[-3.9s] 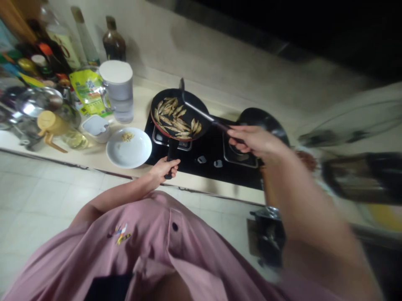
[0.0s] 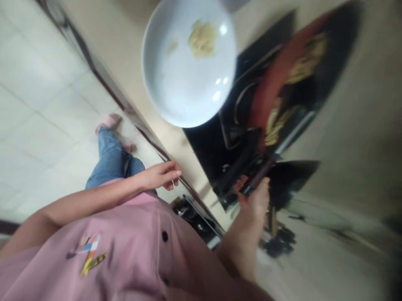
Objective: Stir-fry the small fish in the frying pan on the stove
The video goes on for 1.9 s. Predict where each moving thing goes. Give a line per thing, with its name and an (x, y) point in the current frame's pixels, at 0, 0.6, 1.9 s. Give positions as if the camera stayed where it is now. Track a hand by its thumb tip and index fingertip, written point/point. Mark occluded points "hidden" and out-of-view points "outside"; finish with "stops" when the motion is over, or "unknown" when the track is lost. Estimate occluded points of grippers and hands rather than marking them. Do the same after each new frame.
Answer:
black spatula with metal shaft: (286, 144) outside (380, 185)
stove control knob: (237, 173) (244, 167) (244, 167)
left hand: (187, 172)/(179, 175) (236, 151)/(221, 149) (240, 155)/(227, 157)
right hand: (266, 174)/(243, 168) (268, 181)/(260, 169) (261, 175)/(260, 170)

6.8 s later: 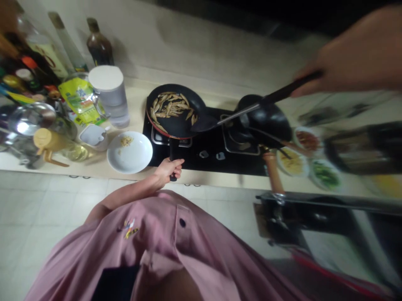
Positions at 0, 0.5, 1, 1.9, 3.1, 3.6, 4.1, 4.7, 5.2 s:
black spatula with metal shaft: hidden (228, 99) (222, 97) (219, 102) (212, 124) (206, 125) (203, 127) (201, 129) (205, 141)
batch of small fish: (171, 109) (171, 109) (171, 109) (171, 109) (165, 120) (171, 118) (174, 115) (176, 111) (180, 109)

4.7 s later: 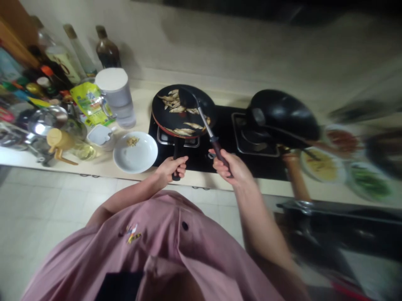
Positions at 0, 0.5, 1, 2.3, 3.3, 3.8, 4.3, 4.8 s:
black spatula with metal shaft: (207, 127) (212, 140) (213, 139) (209, 135) (200, 133) (198, 133) (193, 134) (222, 131)
batch of small fish: (179, 109) (183, 107) (183, 106) (191, 105) (188, 106) (185, 106) stops
right hand: (219, 150)/(210, 151) (229, 173)/(226, 169) (231, 172)/(230, 166) (221, 161)/(218, 162) (216, 159)/(207, 160) (212, 160)/(205, 162) (205, 156)/(200, 158) (231, 158)/(223, 159)

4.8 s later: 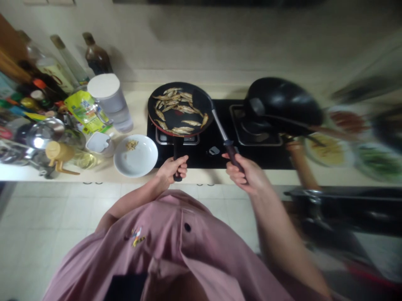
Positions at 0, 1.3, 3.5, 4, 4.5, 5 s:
black spatula with metal shaft: (220, 128) (235, 127) (228, 137) (220, 136) (223, 132) (204, 134)
right hand: (232, 154)/(224, 155) (253, 156)/(249, 158) (267, 157)/(267, 159) (252, 158)/(247, 154) (248, 152)/(249, 155) (229, 152)/(228, 154)

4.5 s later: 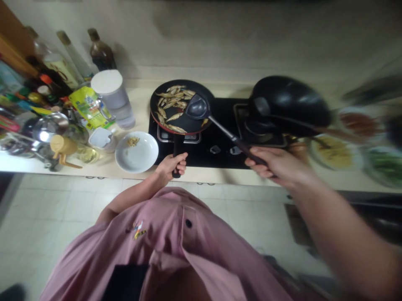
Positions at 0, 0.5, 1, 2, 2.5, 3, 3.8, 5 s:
black spatula with metal shaft: (225, 130) (205, 132) (213, 126) (227, 115) (224, 122) (227, 121) (228, 130) (217, 132)
right hand: (249, 151)/(249, 154) (230, 150)/(228, 152) unknown

